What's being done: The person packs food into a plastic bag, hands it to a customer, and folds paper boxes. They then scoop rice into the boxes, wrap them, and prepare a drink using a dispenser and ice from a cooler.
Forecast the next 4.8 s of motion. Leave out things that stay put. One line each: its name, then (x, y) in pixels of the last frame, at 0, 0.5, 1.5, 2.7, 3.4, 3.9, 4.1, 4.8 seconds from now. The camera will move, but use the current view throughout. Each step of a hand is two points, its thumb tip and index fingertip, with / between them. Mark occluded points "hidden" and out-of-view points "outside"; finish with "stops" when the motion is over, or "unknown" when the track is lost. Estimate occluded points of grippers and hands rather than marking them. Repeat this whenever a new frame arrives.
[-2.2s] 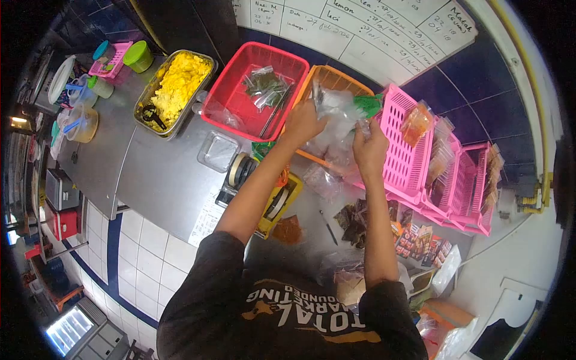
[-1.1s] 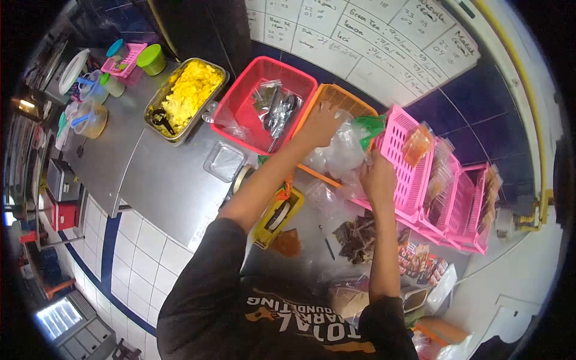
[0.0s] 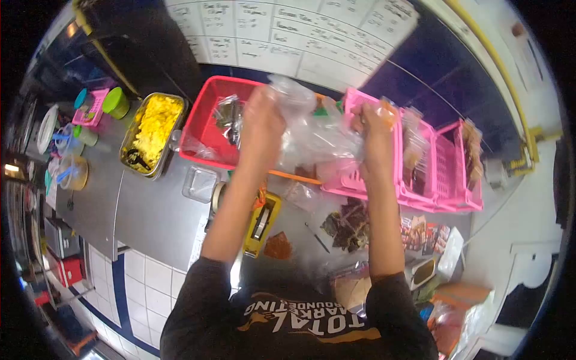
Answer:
clear plastic bag: (315, 126) (380, 252) (381, 290) (407, 303) (404, 318) (374, 301) (377, 298) hidden
left hand: (276, 102)/(281, 91) (366, 247)/(377, 231) (377, 284)/(376, 279) (405, 309)/(402, 303) (397, 326)/(405, 320) (367, 316)/(374, 288) (374, 304)/(382, 289) (384, 314)/(390, 299)
right hand: (364, 107)/(353, 112) (419, 265)/(429, 244) (422, 316)/(419, 317) (427, 319)/(426, 317) (403, 325)/(414, 312) (379, 298)/(381, 291) (375, 304)/(382, 287) (369, 289)/(370, 277)

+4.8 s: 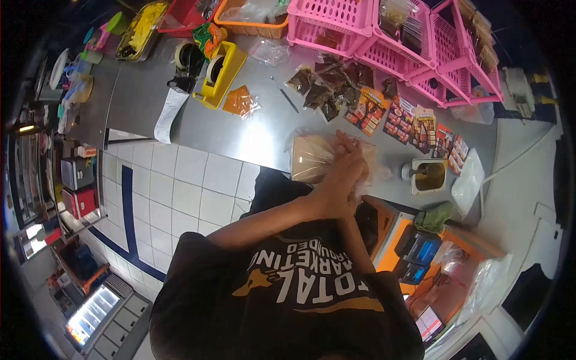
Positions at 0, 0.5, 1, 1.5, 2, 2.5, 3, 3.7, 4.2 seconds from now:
bagged brown and blue food boxes: (328, 160) (333, 164) (332, 179) (281, 180) (295, 144) (280, 135) (293, 132) (301, 142) (298, 142)
left hand: (357, 194)/(366, 168) (292, 135)/(305, 125) (293, 197)/(315, 162) (296, 119)/(320, 128) (162, 49)/(164, 48) (170, 50)/(172, 49) (281, 116)/(283, 113) (294, 139)/(300, 135) (298, 141)/(297, 140)
right hand: (335, 148)/(341, 137) (388, 161)/(367, 164) (467, 201)/(431, 217) (421, 152)/(377, 218) (341, 124)/(330, 141) (318, 115)/(311, 127) (293, 114)/(293, 118) (299, 119)/(302, 118) (304, 145)/(311, 143)

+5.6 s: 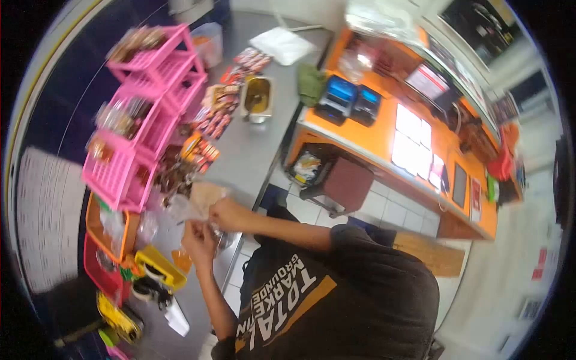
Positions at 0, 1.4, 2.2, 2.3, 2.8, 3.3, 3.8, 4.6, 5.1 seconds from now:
bagged brown and blue food boxes: (209, 209) (360, 147) (439, 134) (461, 121) (490, 64) (470, 32) (465, 25) (457, 19) (462, 27)
left hand: (205, 224)/(202, 225) (348, 168)/(336, 160) (434, 131)/(432, 125) (459, 119)/(456, 113) (494, 47)/(489, 45) (478, 16)/(476, 15) (473, 13)/(471, 10) (466, 7)/(466, 6) (467, 15)/(467, 12)
right hand: (215, 220)/(216, 219) (500, 166)/(494, 156) (508, 181)/(506, 176) (500, 160)/(502, 157) (502, 112)/(503, 110) (492, 114)/(493, 114) stops

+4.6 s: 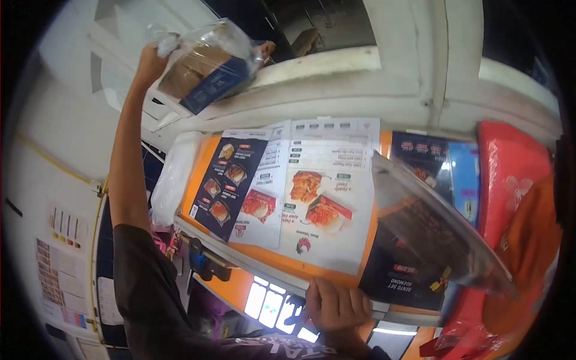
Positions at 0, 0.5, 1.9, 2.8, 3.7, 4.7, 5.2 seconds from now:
bagged brown and blue food boxes: (209, 68) (233, 58) hidden hidden hidden hidden hidden
left hand: (172, 48)/(178, 39) (199, 39)/(201, 30) unknown

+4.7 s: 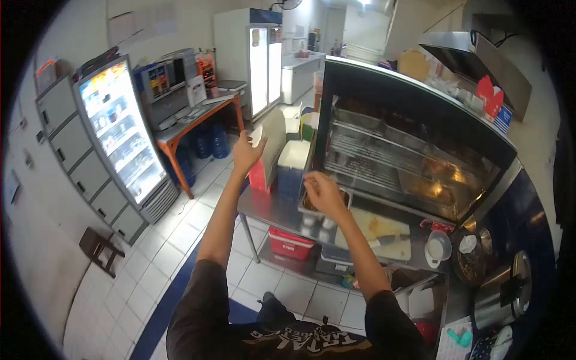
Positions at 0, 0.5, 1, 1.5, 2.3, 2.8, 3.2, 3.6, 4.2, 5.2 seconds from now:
teal rice scoop: (460, 337) (460, 337) (460, 337) (460, 337) (460, 337) (460, 337) (460, 337) (460, 337) (460, 337) (545, 266)
red and white paper box: (265, 155) (247, 86) (258, 84) (275, 103) (383, 140) (512, 291) (512, 320) hidden hidden (501, 326)
left hand: (266, 139)/(250, 133) (266, 127)/(266, 131) (268, 132)/(264, 132) (266, 131)/(266, 130) (295, 156)/(283, 141) (456, 301)/(454, 300) (479, 324)/(475, 325) (488, 310)/(482, 308) outside (533, 266)/(536, 263)
right hand: (308, 185)/(308, 180) (270, 133)/(273, 128) (267, 138)/(273, 129) (266, 144)/(274, 131) (336, 182)/(365, 164) (459, 302)/(468, 300) (463, 345)/(472, 344) unknown

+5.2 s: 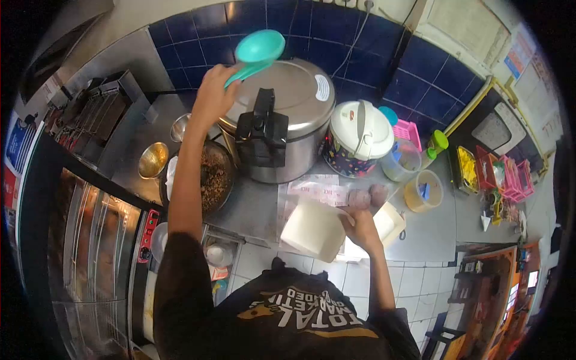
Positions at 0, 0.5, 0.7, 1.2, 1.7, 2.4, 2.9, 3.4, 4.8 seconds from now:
teal rice scoop: (257, 52) (260, 77) stops
red and white paper box: (315, 229) (313, 220) (311, 220) (309, 209) (290, 213) (272, 217) (284, 220) (306, 217) (342, 205)
red and white paper box: (383, 227) (383, 227) (383, 227) (383, 227) (383, 227) (383, 227) (383, 227) (383, 227) (360, 230)
left hand: (238, 85)/(239, 72) (238, 131)/(240, 131) (296, 212)/(298, 205) (296, 225)/(292, 219) (265, 229)/(260, 229) (257, 236)/(254, 236) (233, 209)/(221, 206) (280, 234)/(277, 226) (330, 218)/(321, 207)
right hand: (343, 218)/(338, 210) (326, 197)/(326, 190) (319, 198)/(326, 198) (307, 219)/(308, 223) (278, 230)/(282, 232) (277, 228)/(282, 230) (303, 224)/(304, 227) (313, 222)/(315, 232) (367, 258)/(366, 249)

